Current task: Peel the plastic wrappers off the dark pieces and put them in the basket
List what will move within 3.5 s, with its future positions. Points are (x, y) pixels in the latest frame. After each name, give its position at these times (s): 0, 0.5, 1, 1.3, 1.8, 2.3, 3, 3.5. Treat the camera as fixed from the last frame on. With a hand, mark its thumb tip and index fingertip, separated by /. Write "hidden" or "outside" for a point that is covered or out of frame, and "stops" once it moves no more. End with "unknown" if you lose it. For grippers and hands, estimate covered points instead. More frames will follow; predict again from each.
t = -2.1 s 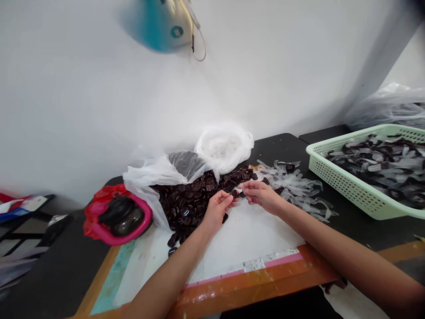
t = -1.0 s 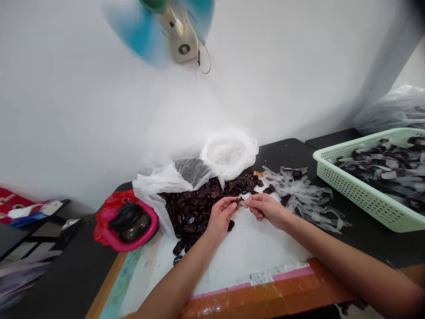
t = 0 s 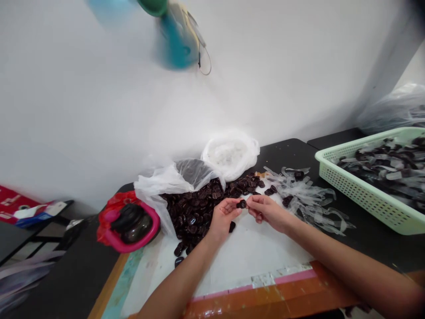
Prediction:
left hand: (242, 211)/(239, 202) (242, 210)/(241, 204) (239, 209)/(239, 211) (240, 211)/(240, 214) (244, 211)/(241, 203) (239, 207)/(242, 199) (243, 211)/(242, 204) (238, 207)/(242, 205)
right hand: (246, 203)/(251, 210) (246, 201)/(249, 210) (246, 212)/(243, 210) (245, 216)/(244, 212) (245, 206)/(245, 205) (246, 204)/(245, 209) (245, 209)/(247, 212) (243, 208)/(247, 207)

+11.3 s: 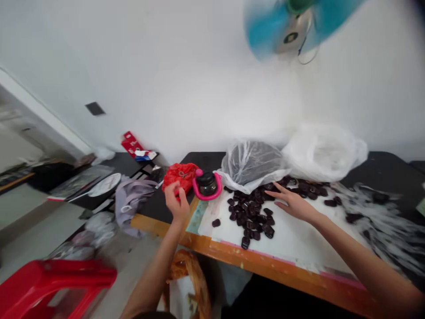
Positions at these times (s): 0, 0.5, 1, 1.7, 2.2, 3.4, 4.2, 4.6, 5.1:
small dark piece: hidden hidden hidden (295, 189) (290, 185) (306, 189) (309, 191) stops
pile of dark pieces: (256, 209) (274, 198) (300, 192) (293, 192) stops
left hand: (184, 192)/(181, 183) (273, 228)/(282, 218) (292, 200)/(300, 198) (298, 192)/(301, 184) (296, 189)/(292, 181) (304, 192)/(301, 185) (308, 195)/(305, 187) (309, 196)/(307, 187) (310, 196)/(307, 190)
right hand: (277, 202)/(266, 192) (336, 191)/(330, 187) (343, 200)/(349, 199) (336, 188)/(328, 182) (325, 187)/(319, 191) (314, 192)/(312, 198) (318, 192)/(317, 199) stops

